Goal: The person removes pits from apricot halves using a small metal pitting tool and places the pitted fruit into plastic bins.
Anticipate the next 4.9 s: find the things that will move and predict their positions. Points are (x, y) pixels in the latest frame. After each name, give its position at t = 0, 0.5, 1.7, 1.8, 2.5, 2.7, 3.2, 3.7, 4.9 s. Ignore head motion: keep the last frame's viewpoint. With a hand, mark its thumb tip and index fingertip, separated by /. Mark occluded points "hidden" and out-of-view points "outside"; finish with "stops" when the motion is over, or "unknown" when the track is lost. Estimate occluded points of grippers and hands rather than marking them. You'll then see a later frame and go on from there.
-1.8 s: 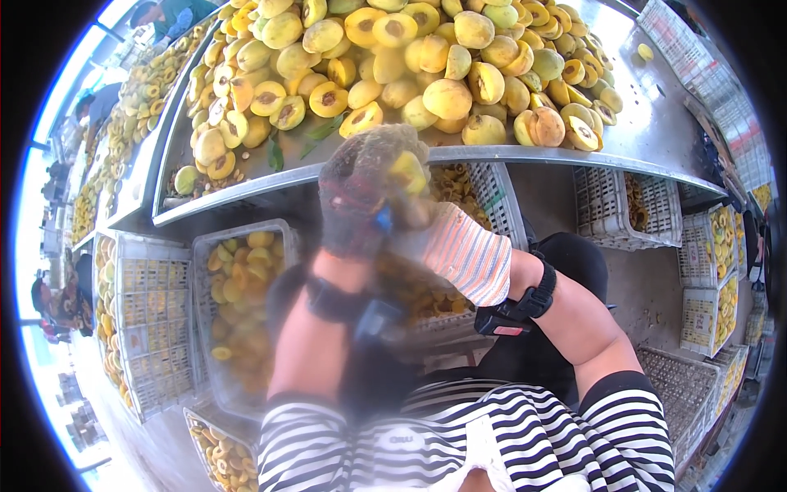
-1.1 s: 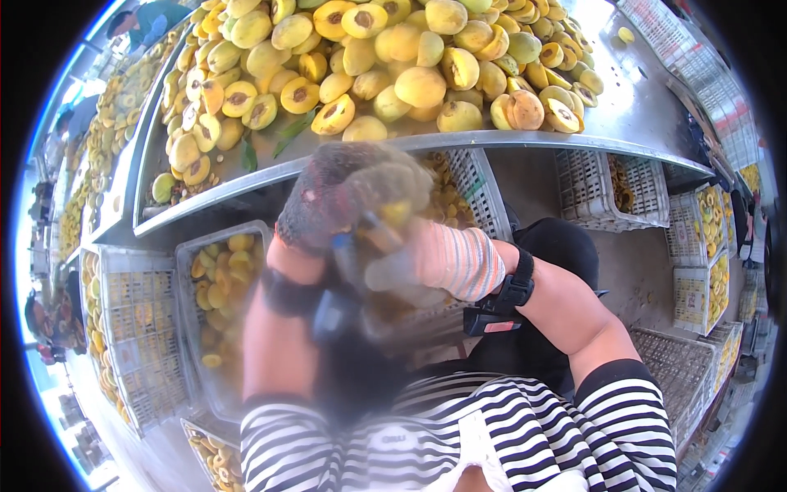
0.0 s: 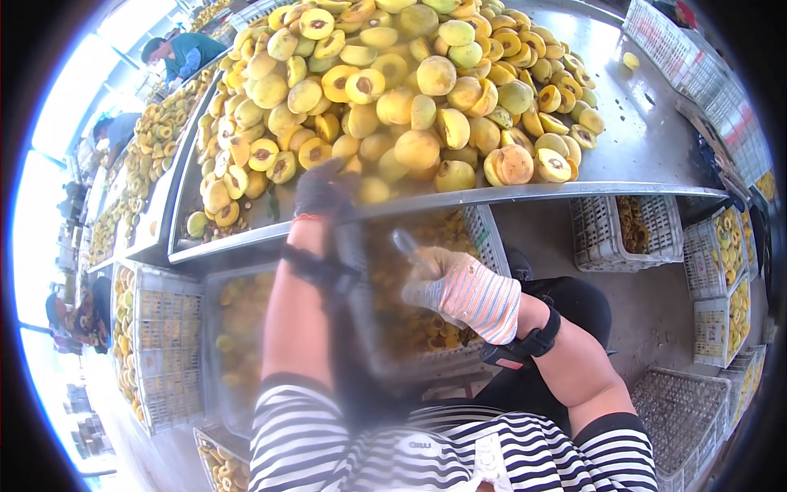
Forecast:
metal pitting tool: (414, 253) (401, 213) (393, 249) (385, 245) (383, 276) (408, 284) (433, 284) (412, 240) (430, 187)
yellow apricot half: (346, 166) (366, 216) (358, 229) (357, 219) (376, 244) (347, 256) hidden hidden hidden
large yellow apricot half: (417, 149) (417, 149) (417, 149) (417, 149) (417, 149) (417, 149) (417, 149) (417, 149) (389, 213)
left hand: (354, 176)/(342, 161) (356, 239)/(342, 184) (340, 222)/(352, 191) (343, 222)/(343, 185) (351, 218)/(375, 200) (314, 253)/(334, 231) (325, 204)/(306, 174) (342, 163)/(340, 154) (395, 232)/(380, 175)
right hand: (407, 291)/(412, 284) (381, 247)/(382, 239) (385, 290)/(381, 278) (378, 293)/(376, 284) (383, 315)/(390, 315) (410, 333)/(416, 329) (454, 297)/(450, 286) (419, 273)/(430, 259) (404, 217)/(396, 220)

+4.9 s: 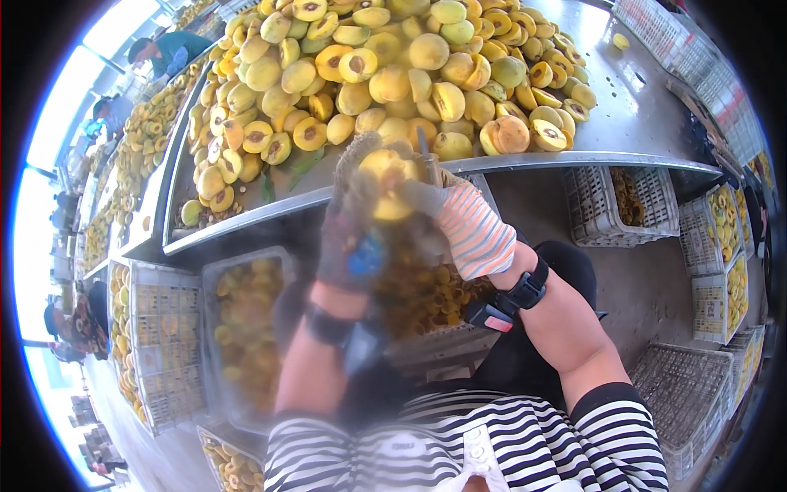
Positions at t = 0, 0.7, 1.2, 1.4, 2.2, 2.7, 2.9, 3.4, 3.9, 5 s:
metal pitting tool: (427, 157) (402, 212) (397, 221) (395, 225) (406, 247) (431, 212) (441, 198) (467, 162) (410, 203) hidden
large yellow apricot half: (387, 183) (376, 205) (378, 184) (381, 195) (354, 216) hidden hidden hidden hidden hidden
orange-yellow apricot half: (367, 167) (367, 167) (367, 167) (367, 167) (367, 167) (367, 167) (367, 167) (431, 181) (377, 185) (377, 193)
left hand: (395, 201)/(376, 148) (335, 186)/(357, 166) (387, 202)/(384, 168) (352, 186)/(371, 167) (355, 231)/(327, 186) (385, 240)/(383, 207) (374, 159)/(363, 139) (441, 218)/(399, 141) (354, 194)/(366, 175) (404, 194)/(399, 168)
right hand: (402, 187)/(394, 193) (427, 239)/(427, 219) (404, 239)/(398, 231) (397, 262)/(378, 261) (416, 296)/(427, 286) (430, 277)/(432, 267) (459, 263)/(463, 256) (447, 187)/(437, 188) (408, 227)/(404, 218) (376, 266)/(382, 278)

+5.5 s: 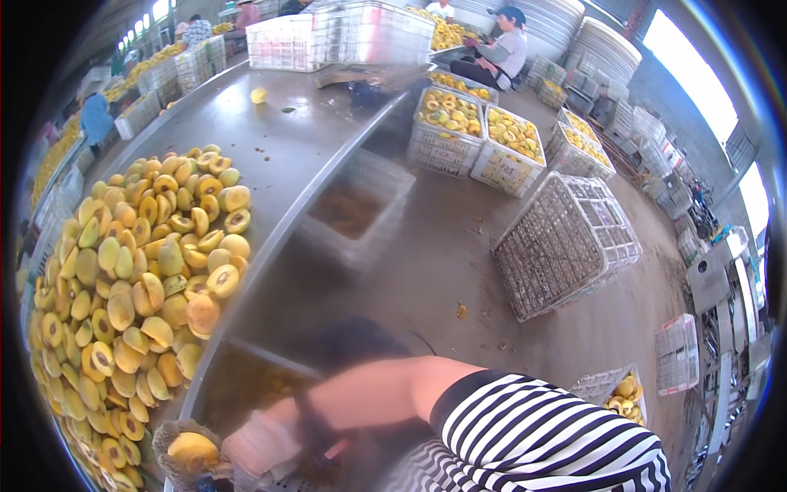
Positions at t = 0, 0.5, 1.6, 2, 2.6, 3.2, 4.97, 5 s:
yellow apricot half: hidden hidden (155, 417) (191, 428) (198, 432) (197, 409) (212, 452) (215, 457)
left hand: (228, 381)/(212, 365) (222, 405)/(201, 389) (159, 418)/(142, 402) (198, 439)/(166, 420) (207, 391)/(185, 370) (193, 425)/(170, 404) (170, 445)/(166, 426) (169, 447)/(164, 429)
right hand: (257, 483)/(255, 477) (295, 448)/(284, 447) (260, 419)/(237, 406) (242, 437)/(234, 427) (249, 433)/(239, 419) (253, 432)/(237, 422) (280, 481)/(273, 473) (274, 487)/(269, 479)

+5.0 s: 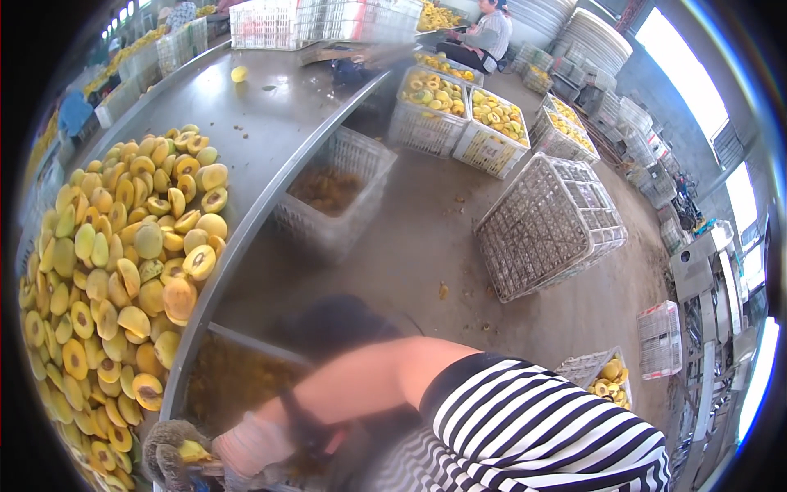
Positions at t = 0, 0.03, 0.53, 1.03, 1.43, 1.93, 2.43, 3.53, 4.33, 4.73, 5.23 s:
metal pitting tool: (209, 466) (209, 469) (218, 455) (205, 418) (197, 391) (181, 430) hidden (219, 470) (234, 422) (194, 432) (188, 449)
yellow apricot half: (193, 451) (196, 456) (174, 471) hidden hidden hidden hidden hidden hidden hidden hidden
orange-yellow apricot half: (149, 391) (149, 391) (149, 391) (149, 391) (137, 389) (150, 448) (161, 444) (164, 482) hidden hidden hidden
yellow apricot half: hidden hidden hidden hidden hidden hidden hidden hidden hidden (134, 462) (165, 480)
green leaf: hidden hidden (133, 474) (133, 474) (133, 474) (133, 474) (133, 474) (133, 474) (140, 460) (144, 452) hidden
left hand: (151, 446)/(146, 426) (151, 449)/(144, 429) (182, 491)/(145, 476) (140, 458)/(121, 445) (142, 394)/(127, 382) (154, 465)/(144, 442) (169, 462)/(140, 444) outside/(147, 465) (135, 403)/(125, 395) (132, 453)/(120, 447) (159, 475)/(142, 460)
right hand: (263, 477)/(255, 469) (257, 485)/(251, 476) (247, 475)/(246, 466) (258, 409)/(254, 401) (220, 415)/(211, 399) (202, 458)/(183, 449) (209, 466)/(198, 460) (252, 489)/(249, 482) (253, 433)/(248, 418) (216, 445)/(208, 431) (213, 453)/(201, 444)

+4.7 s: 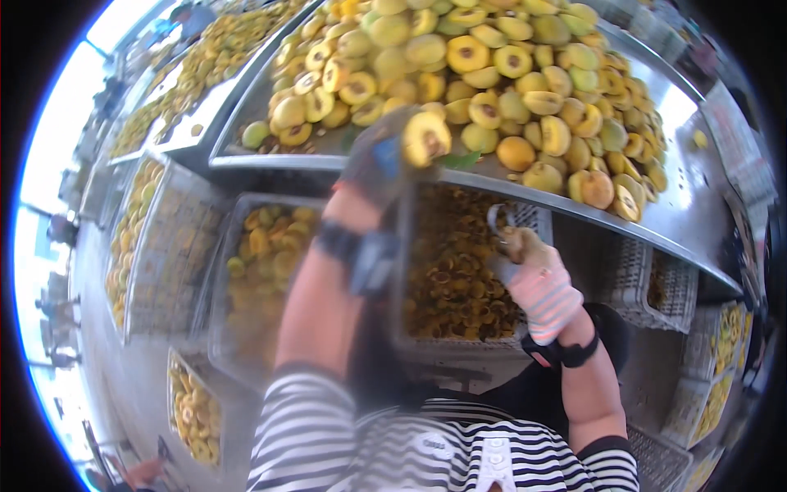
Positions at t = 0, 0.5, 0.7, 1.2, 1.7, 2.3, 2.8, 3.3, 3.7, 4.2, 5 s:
metal pitting tool: (505, 229) (461, 211) hidden hidden hidden (487, 196) (471, 219) (470, 225) (470, 231) (487, 258) (502, 249)
yellow apricot half: (425, 139) (443, 191) (480, 198) (474, 203) (469, 208) (440, 171) (472, 185) (480, 186) (479, 203) (491, 216) (468, 220)
green leaf: (460, 160) hidden hidden hidden hidden (470, 205) (467, 216) (458, 237) (451, 251) (473, 278) (507, 232)
left hand: (445, 140)/(436, 120) (453, 185)/(456, 158) (466, 176)/(475, 164) (461, 185)/(463, 189) (466, 181)/(476, 185) (408, 155)/(431, 143) (460, 176)/(469, 152) (472, 174)/(470, 158) (468, 183)/(478, 176) (477, 194)/(487, 181) (479, 217)/(481, 190)
right hand: (501, 257)/(511, 245) (470, 243)/(471, 227) (487, 239)/(486, 224) (476, 246)/(470, 231) (487, 233)/(495, 218) (469, 233)/(467, 224) (451, 250)/(448, 238) (441, 251)/(438, 248) (449, 280)/(452, 283) (481, 293)/(480, 294) (509, 271)/(516, 263)

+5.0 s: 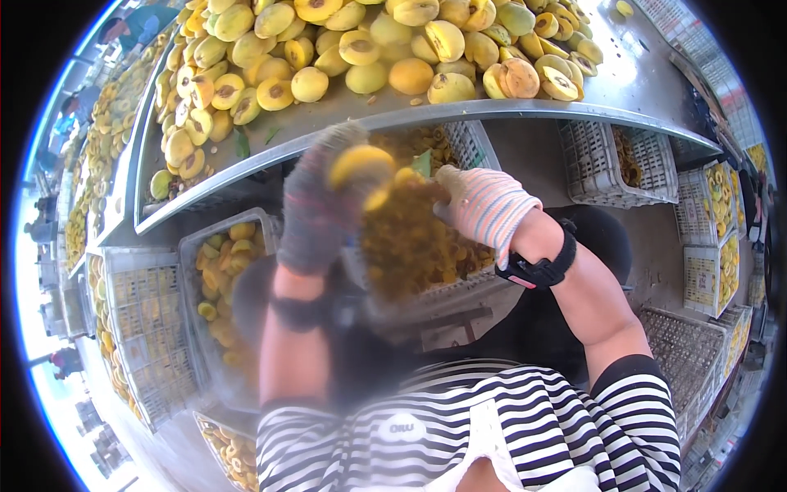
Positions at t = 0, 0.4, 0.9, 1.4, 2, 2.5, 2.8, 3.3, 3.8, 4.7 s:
metal pitting tool: (425, 184) (427, 185) (410, 186) (428, 172) (431, 186) (440, 220) (452, 226) (389, 176) (334, 159) (382, 166)
yellow apricot half: (363, 173) (357, 174) (387, 195) (369, 181) (233, 275) hidden hidden hidden hidden hidden
pale yellow apricot half: (180, 148) (180, 148) (180, 148) (180, 148) (180, 148) (180, 148) (180, 148) (166, 144) (292, 156) (357, 137)
left hand: (372, 165)/(364, 135) (371, 164)/(367, 142) (374, 168)/(382, 155) (340, 159)/(352, 152) (207, 274)/(209, 256) (224, 310)/(209, 307) (177, 180)/(156, 169) (152, 148)/(157, 135) (270, 160)/(273, 116) (348, 143)/(350, 106)
right hand: (442, 205)/(449, 192) (447, 211)/(444, 199) (451, 203)/(433, 187) (451, 194)/(450, 179) (438, 208)/(436, 187) (447, 246)/(442, 233) (444, 245)/(459, 229) (391, 213)/(405, 190) (349, 186)/(348, 165) (381, 215)/(369, 213)

